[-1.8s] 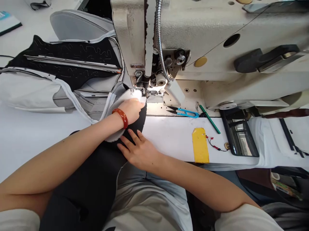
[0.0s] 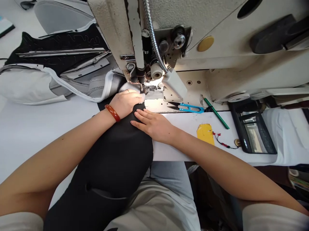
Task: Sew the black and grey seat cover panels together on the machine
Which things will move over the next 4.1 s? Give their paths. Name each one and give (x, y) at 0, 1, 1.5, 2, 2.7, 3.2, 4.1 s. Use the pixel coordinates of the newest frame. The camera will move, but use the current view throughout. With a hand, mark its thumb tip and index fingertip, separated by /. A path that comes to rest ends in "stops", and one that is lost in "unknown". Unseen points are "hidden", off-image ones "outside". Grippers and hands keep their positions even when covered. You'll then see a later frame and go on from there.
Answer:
black fabric panel: (113, 164) (115, 150) (109, 153) (100, 161) (118, 148) (113, 153) (108, 162)
grey seat cover with black quilted centre: (63, 64) (59, 56) (45, 51) outside (11, 87) outside (19, 91)
left hand: (135, 100)/(143, 102) (142, 95)/(143, 99) (81, 84)/(86, 84) (13, 128)/(25, 123) (137, 94)/(139, 97) (135, 100)/(138, 95) (135, 98)/(138, 93)
right hand: (140, 124)/(132, 122) (138, 116)/(132, 112) (147, 126)/(129, 116) (139, 130)/(123, 119) (137, 112)/(134, 111) (146, 98)/(140, 97) (143, 97)/(140, 93)

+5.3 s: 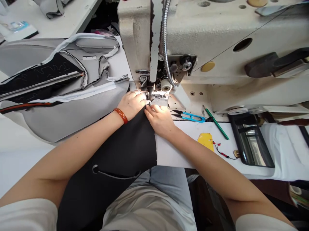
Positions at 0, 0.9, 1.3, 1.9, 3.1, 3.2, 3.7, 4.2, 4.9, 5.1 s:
black fabric panel: (118, 160) (110, 171) (110, 173) (87, 207) (115, 167) (116, 165) (105, 171) (122, 170) (127, 161) (127, 161)
grey seat cover with black quilted centre: (56, 87) (67, 96) (48, 95) (54, 115) (62, 96) (58, 96) (35, 98) (45, 112) (69, 104) (71, 102)
left hand: (144, 101)/(147, 103) (146, 105)/(148, 105) (146, 106)/(149, 106) (144, 125)/(144, 123) (149, 103)/(148, 103) (150, 104)/(149, 103) (125, 111)/(137, 97) (137, 125)/(143, 111) (140, 111)/(143, 107) (140, 111)/(144, 110)
right hand: (149, 114)/(145, 112) (121, 134)/(121, 120) (123, 132)/(121, 119) (113, 163)/(115, 151) (119, 133)/(122, 128) (120, 133)/(123, 129) (111, 135)/(103, 131) outside (136, 141)/(132, 134) (137, 138)/(132, 132)

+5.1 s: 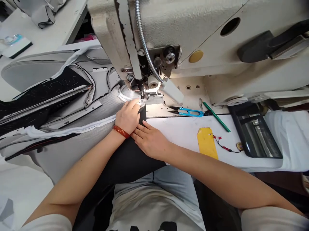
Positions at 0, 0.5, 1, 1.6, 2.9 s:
black fabric panel: (126, 164) (123, 160) (125, 163) (128, 158) (128, 163)
left hand: (136, 111)/(139, 109) (137, 109)/(142, 105) (137, 109)/(143, 107) (137, 108)/(142, 107) (136, 116)/(144, 105)
right hand: (134, 140)/(129, 133) (135, 139)/(129, 132) (136, 139)/(129, 131) (137, 130)/(132, 126) (128, 154)/(123, 147)

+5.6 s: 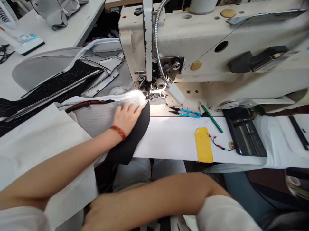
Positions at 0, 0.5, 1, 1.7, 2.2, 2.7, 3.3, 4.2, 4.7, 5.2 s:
black fabric panel: (130, 141) (129, 164) (127, 141) (137, 135) (137, 141) (136, 143) (137, 134) (133, 174) (144, 132) (129, 152)
grey seat cover with black quilted centre: (65, 96) (77, 111) (80, 106) (76, 106) (74, 107) (64, 111) (63, 117) (79, 116) (81, 111) (85, 108)
white barcode label: hidden hidden hidden hidden (121, 180) (117, 182) (119, 171) (121, 157) (133, 140) (142, 123)
left hand: (134, 113)/(140, 108) (140, 124)/(143, 123) (143, 112)/(145, 110) (143, 110)/(146, 107) (145, 105)/(146, 105) (81, 132)/(69, 129) (130, 128)/(139, 116) (144, 117)/(146, 114) (145, 112)/(146, 113) (143, 118)/(145, 119)
right hand: (111, 190)/(113, 186) (129, 153)/(127, 152) (122, 153)/(122, 151) (128, 155)/(127, 150) (115, 161)/(109, 170) (106, 167)/(108, 175) (125, 163)/(115, 157) (133, 158)/(130, 148) (135, 151)/(132, 144) (137, 147)/(137, 148)

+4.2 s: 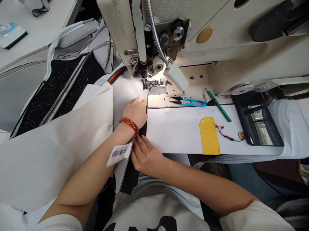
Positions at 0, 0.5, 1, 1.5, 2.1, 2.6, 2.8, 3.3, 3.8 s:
black fabric panel: (133, 170) (143, 126) (128, 148) (127, 131) (134, 124) (135, 122) (135, 122) (137, 108) (138, 96)
grey seat cover with black quilted centre: (68, 112) (68, 106) (71, 102) (69, 99) (64, 91) (65, 90) (66, 91) (68, 82) (71, 72)
white barcode label: (119, 153) (131, 135) (140, 116) (139, 101) (139, 102) (140, 103) (139, 101) (136, 87) hidden
left hand: (142, 109)/(144, 105) (143, 104)/(144, 105) (140, 110)/(144, 112) (140, 106)/(145, 105) (134, 116)/(148, 111) (135, 113)/(144, 109) (135, 109)/(145, 104) (138, 98)/(145, 99) (136, 86)/(141, 91)
right hand: (132, 154)/(129, 144) (134, 146)/(130, 139) (136, 142)/(136, 143) (137, 129)/(136, 133) (137, 125)/(135, 129) (136, 128)/(135, 130) (135, 126)/(134, 125) (136, 116)/(133, 113) (136, 108)/(132, 101)

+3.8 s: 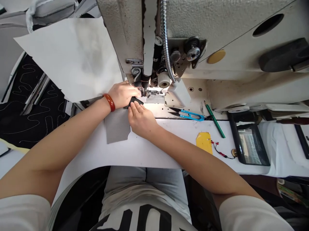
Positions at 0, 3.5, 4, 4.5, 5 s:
black fabric panel: (136, 102) (85, 169) (101, 153) (127, 147) (120, 185)
grey seat cover with black quilted centre: (58, 71) outside (32, 149) (37, 152) (46, 155)
left hand: (134, 92)/(139, 97) outside (101, 119)/(113, 103) (123, 129)/(130, 114) (122, 125)/(131, 110)
right hand: (132, 115)/(128, 107) (105, 147)/(91, 139) (60, 230)/(63, 214) (129, 203)/(112, 198) (115, 170)/(110, 160)

